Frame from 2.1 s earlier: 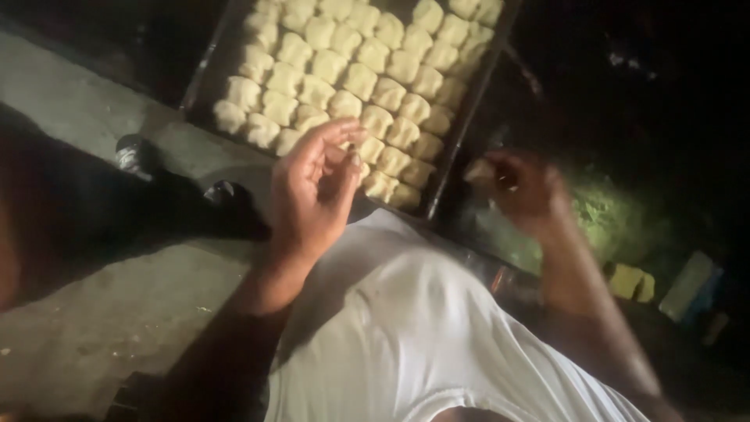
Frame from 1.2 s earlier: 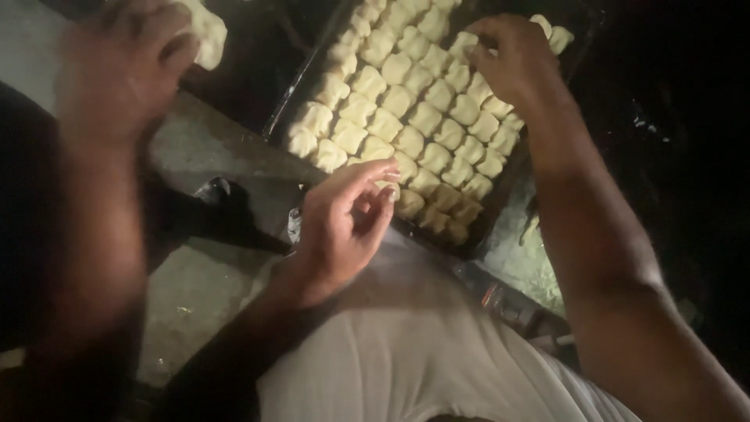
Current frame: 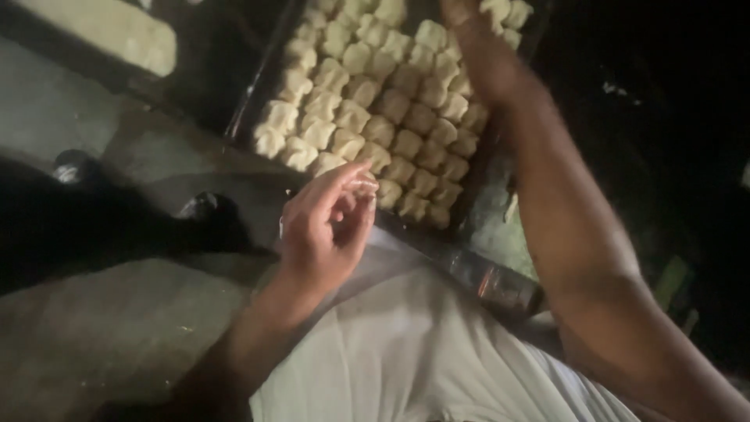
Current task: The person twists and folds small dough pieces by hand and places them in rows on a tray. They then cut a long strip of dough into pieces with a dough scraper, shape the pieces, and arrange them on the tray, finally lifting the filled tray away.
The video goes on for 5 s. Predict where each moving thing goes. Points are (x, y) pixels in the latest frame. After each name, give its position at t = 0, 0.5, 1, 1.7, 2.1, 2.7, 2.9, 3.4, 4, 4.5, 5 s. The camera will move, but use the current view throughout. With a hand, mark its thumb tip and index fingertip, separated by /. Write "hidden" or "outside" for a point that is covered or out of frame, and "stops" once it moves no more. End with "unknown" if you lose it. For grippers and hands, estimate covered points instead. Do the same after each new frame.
small dough piece: hidden hidden (617, 281) (556, 235) (564, 233) (553, 220) (566, 234) (543, 222) (503, 219) (443, 186) (401, 95)
small torn dough scrap: hidden hidden hidden hidden hidden (629, 253) (517, 194) stops
left hand: (371, 195)/(368, 158) (427, 183)/(440, 159) (505, 242)/(517, 214) (515, 228)/(522, 207) (521, 245)/(508, 240) (499, 232)/(489, 219) (502, 233)/(495, 223) (507, 220)/(511, 209) (485, 207)/(467, 131) (364, 181)/(362, 138) (306, 191)/(301, 159)
right hand: (455, 47)/(476, 1) (602, 243)/(602, 223) (607, 289)/(613, 279) (506, 256)/(513, 250) (520, 224)/(524, 212) (671, 245)/(649, 220) (534, 230)/(538, 202) (501, 253)/(518, 231) (481, 211)/(484, 198) (447, 195)/(458, 177) outside

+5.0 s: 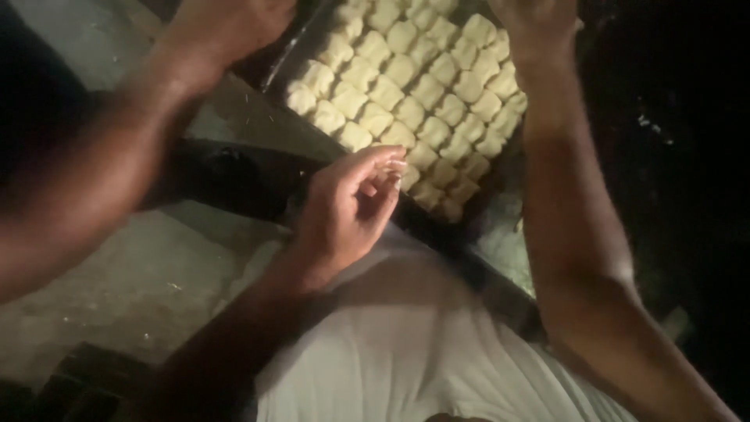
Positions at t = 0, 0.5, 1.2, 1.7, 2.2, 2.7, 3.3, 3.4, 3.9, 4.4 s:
small dough piece: (480, 110) (463, 18) hidden hidden hidden hidden hidden hidden hidden hidden
small dough piece: (703, 326) (703, 326) (703, 326) (703, 326) (703, 326) (694, 306) (652, 305) (663, 296) (623, 257) (646, 269)
left hand: (396, 180)/(400, 150) (389, 180)/(393, 148) (402, 183)/(418, 152) (492, 210)/(515, 187) (512, 218)/(529, 203) (554, 239)/(568, 228) (573, 268)/(584, 255) (570, 275)/(588, 251) (554, 255)/(561, 252) (588, 265)/(582, 262)
right hand: outside (475, 28)/(475, 9) (643, 71)/(632, 54) (517, 212)/(534, 199) (580, 259)/(573, 250) (625, 320)/(655, 307) (617, 305)/(629, 305) (620, 301)/(637, 299) (552, 275)/(570, 258) (571, 258)/(576, 243)

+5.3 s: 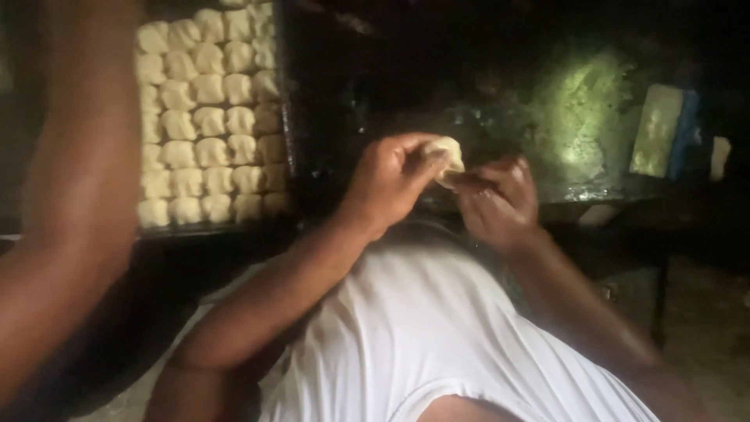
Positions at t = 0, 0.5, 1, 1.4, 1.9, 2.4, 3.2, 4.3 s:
small dough piece: (445, 157) (462, 154) (426, 150) (425, 149) (445, 137) (455, 143) (403, 140) hidden
curved dough scrap: hidden hidden hidden hidden hidden hidden (427, 175) outside
left hand: (446, 157)/(448, 144) (458, 160)/(465, 145) (414, 155)/(415, 124) (423, 154)/(423, 121) (444, 133)/(446, 111) (457, 151)/(459, 132) (311, 185)/(287, 140) (194, 269)/(166, 242)
right hand: (459, 179)/(459, 180) (471, 190)/(477, 180) (623, 140)/(636, 129) (684, 136)/(705, 126) (490, 226)/(483, 216) (466, 168)/(460, 165) (437, 100)/(429, 84) outside

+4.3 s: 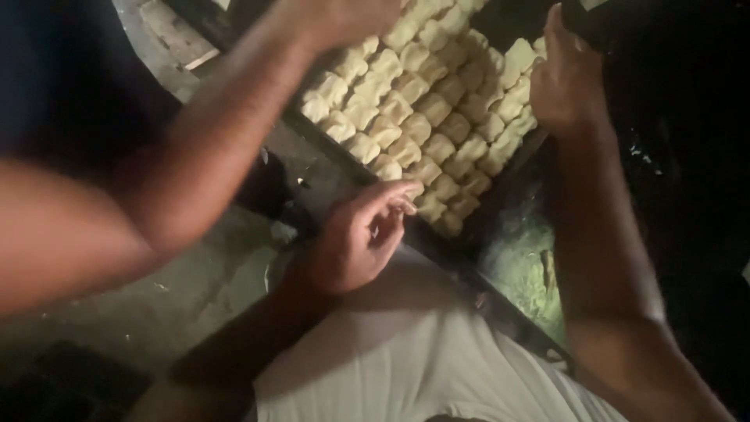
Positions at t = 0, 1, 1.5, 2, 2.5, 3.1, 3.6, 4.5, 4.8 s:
blue-handled metal dough scraper: (690, 358) (690, 358) (690, 358) (673, 348) (687, 312) (648, 366) (681, 290) (499, 230) (548, 242)
left hand: (400, 214)/(416, 182) (505, 241)/(524, 217) (527, 245)/(548, 228) (532, 250)/(554, 228) (580, 249)/(605, 235) (556, 217)/(580, 201) (513, 217)/(537, 198) (497, 211)/(507, 182) (535, 244)/(551, 204)
right hand: (546, 67)/(561, 10) (554, 296)/(553, 284) (694, 335)/(716, 331) (653, 349)/(674, 354) (646, 306)/(643, 307) (612, 358)/(607, 353) (654, 327)/(660, 293) (499, 250)/(496, 233) (544, 248)/(541, 221)

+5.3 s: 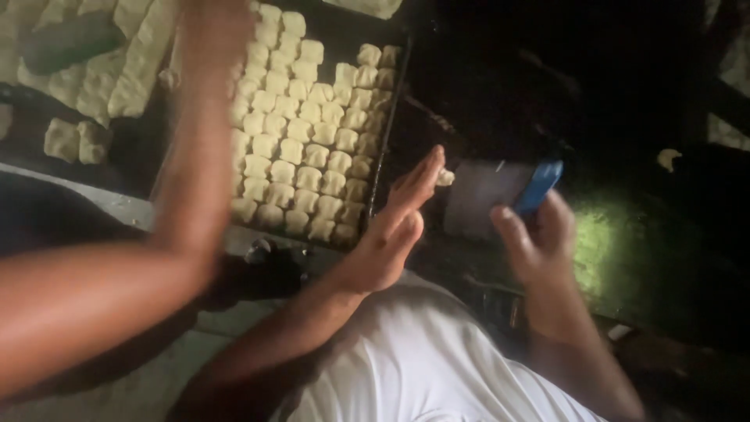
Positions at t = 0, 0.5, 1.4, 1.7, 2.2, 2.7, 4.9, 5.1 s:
blue-handled metal dough scraper: (500, 199) (450, 86) hidden hidden hidden hidden (616, 221) (616, 221)
left hand: (420, 221)/(440, 165) (368, 229)/(383, 191) (294, 253)/(273, 236) (242, 274)/(222, 263) (237, 311)/(227, 308) (23, 20)/outside (148, 32)/(146, 28) (234, 4)/(233, 16)
right hand: (504, 200)/(511, 182) (444, 114)/(438, 100) (679, 207)/(684, 186) (473, 146)/(475, 129) (149, 57)/(153, 37) outside unknown

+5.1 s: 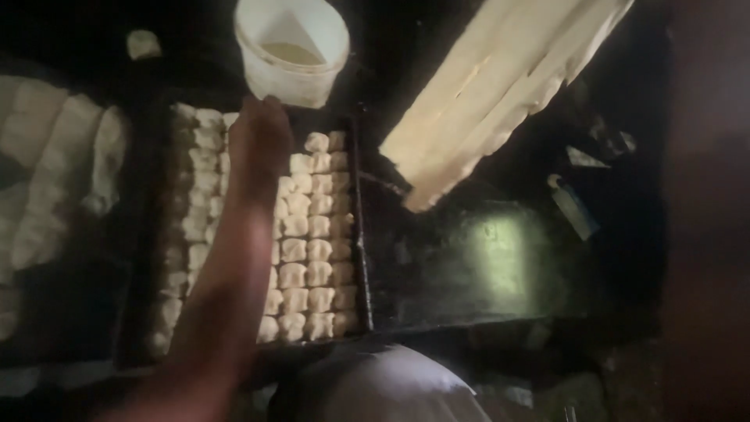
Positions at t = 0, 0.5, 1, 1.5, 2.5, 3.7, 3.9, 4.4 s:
bunch of dough strips: (498, 88) (459, 137) (536, 144) stops
long dough strip: hidden hidden (515, 159) (643, 241) (635, 245) stops
left hand: (271, 101)/(264, 110) (298, 237)/(297, 232) (452, 320)/(444, 299) (547, 269)/(537, 245) (579, 264)/(587, 232) (556, 265)/(556, 246) (554, 269)/(555, 248) (553, 264)/(545, 248)
right hand: (536, 17)/(560, 3) (528, 147)/(536, 148) (553, 143)/(579, 121) (717, 224)/(734, 188) (676, 253)/(690, 232) (614, 255)/(609, 245) (605, 263)/(602, 248) (567, 279)/(566, 258)

